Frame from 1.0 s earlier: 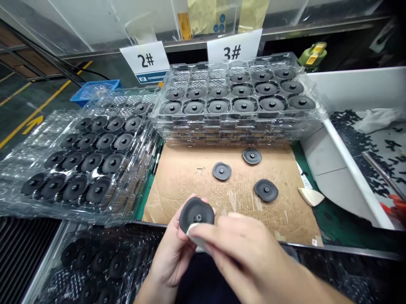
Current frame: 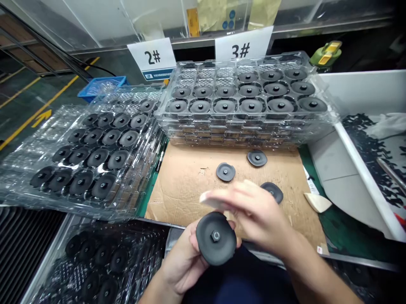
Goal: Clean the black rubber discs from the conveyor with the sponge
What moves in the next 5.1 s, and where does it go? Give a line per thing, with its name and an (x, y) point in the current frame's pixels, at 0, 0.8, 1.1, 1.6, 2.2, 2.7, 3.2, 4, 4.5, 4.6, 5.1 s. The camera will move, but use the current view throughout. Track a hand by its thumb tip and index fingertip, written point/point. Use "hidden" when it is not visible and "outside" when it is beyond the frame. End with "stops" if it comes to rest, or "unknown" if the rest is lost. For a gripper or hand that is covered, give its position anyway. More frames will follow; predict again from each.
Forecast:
white wedge sponge: (212, 201) (206, 208) (221, 201) (205, 220) (206, 231) (220, 218) (196, 232) (214, 237) (190, 210) (180, 233) (201, 199)
black rubber disc: (216, 237) (206, 231) (195, 232) (198, 230) (189, 227) (188, 232) (188, 218) (199, 221) (199, 216) (200, 216) (194, 234)
left hand: (218, 234)/(225, 221) (200, 235)/(209, 208) (180, 240)/(197, 205) (190, 231)/(197, 204) (171, 236)/(186, 205) (166, 238)/(185, 207) (187, 225)/(189, 202) (189, 231)/(193, 200) unknown
right hand: (229, 210)/(210, 206) (213, 226)/(192, 223) (229, 204)/(212, 202) (222, 231)/(208, 210) (215, 240)/(192, 228) (222, 213)/(215, 206) (189, 225)/(173, 217) (221, 239)/(203, 232) (197, 226)/(179, 226) (189, 239)/(171, 237) (207, 200)/(198, 189)

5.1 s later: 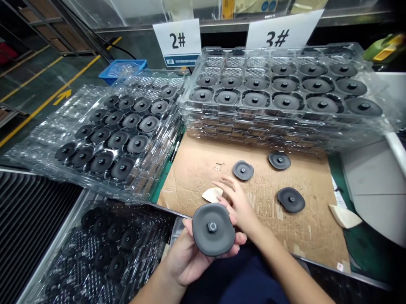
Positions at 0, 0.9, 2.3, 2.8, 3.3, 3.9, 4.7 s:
black rubber disc: (213, 229) (225, 237) (257, 67) stops
black rubber disc: hidden hidden hidden hidden hidden (216, 250) (181, 199)
left hand: (191, 216)/(227, 216) (233, 268)/(208, 205) (240, 80)/(251, 58) unknown
right hand: (222, 196)/(213, 184) (241, 257)/(236, 239) unknown

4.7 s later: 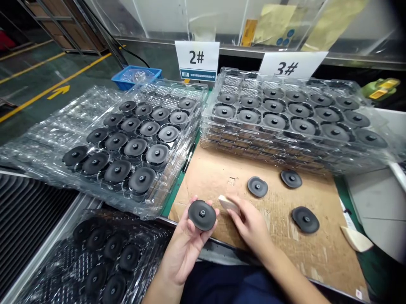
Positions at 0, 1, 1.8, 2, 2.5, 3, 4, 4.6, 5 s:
white wedge sponge: (228, 203) (260, 211) (288, 291) (286, 213) (255, 217) (283, 215) (280, 205) (263, 216) (267, 217)
black rubber disc: (202, 215) (260, 239) (268, 266) (288, 278) (267, 241) (256, 225) (261, 242) (259, 240) (255, 239)
left hand: (191, 218)/(195, 197) (281, 245)/(264, 210) (306, 268)/(323, 279) (315, 282)/(316, 255) (261, 235)/(273, 220) (264, 232)/(254, 206) (265, 244)/(263, 213) (256, 237)/(255, 211) (257, 237)/(254, 212)
right hand: (230, 212)/(223, 200) (292, 245)/(274, 220) (342, 302)/(313, 293) (300, 221)/(286, 208) (267, 224)/(258, 208) (288, 229)/(281, 207) (302, 221)/(285, 204) (311, 246)/(291, 225) (301, 240)/(276, 224)

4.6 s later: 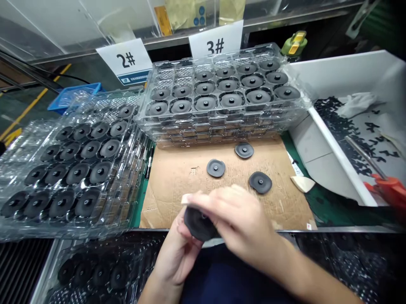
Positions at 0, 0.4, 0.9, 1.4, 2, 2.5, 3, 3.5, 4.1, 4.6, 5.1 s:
white wedge sponge: (188, 199) (194, 199) (214, 208) (195, 235) (212, 197) (229, 211) (199, 236) (202, 200) (215, 185) (217, 196) (195, 202)
black rubber disc: (202, 220) (199, 221) (191, 218) (190, 215) (199, 227) (201, 218) (197, 215) (202, 227) (208, 243) (209, 226) (205, 222)
left hand: (181, 222)/(195, 195) (185, 220)/(195, 197) (168, 221)/(188, 197) (189, 221)/(191, 196) (182, 222)/(203, 200) (180, 218)/(201, 196) (197, 221)/(197, 196) unknown
right hand: (215, 213)/(195, 201) (206, 211)/(188, 205) (223, 208)/(213, 202) (201, 238)/(181, 225) (236, 202)/(216, 194) (232, 210)/(223, 200) (207, 235)/(188, 218) (225, 223)/(204, 211) (222, 191)/(208, 184) (232, 207)/(214, 193) (219, 205)/(197, 205)

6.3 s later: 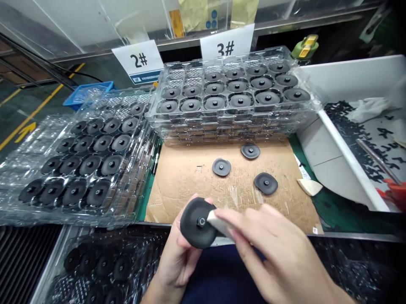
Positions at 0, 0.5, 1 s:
white wedge sponge: (219, 224) (176, 256) (206, 194)
black rubber disc: (200, 222) (194, 250) (186, 287)
right hand: (230, 236)/(209, 220) (215, 249)/(190, 247) (222, 207)/(216, 196)

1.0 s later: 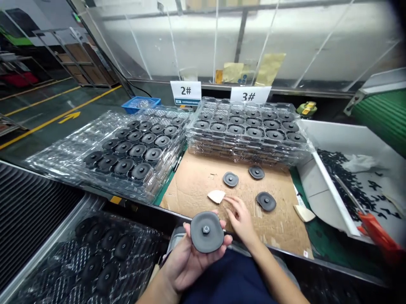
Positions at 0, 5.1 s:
right hand: (227, 209)/(223, 200) (276, 190)/(252, 188)

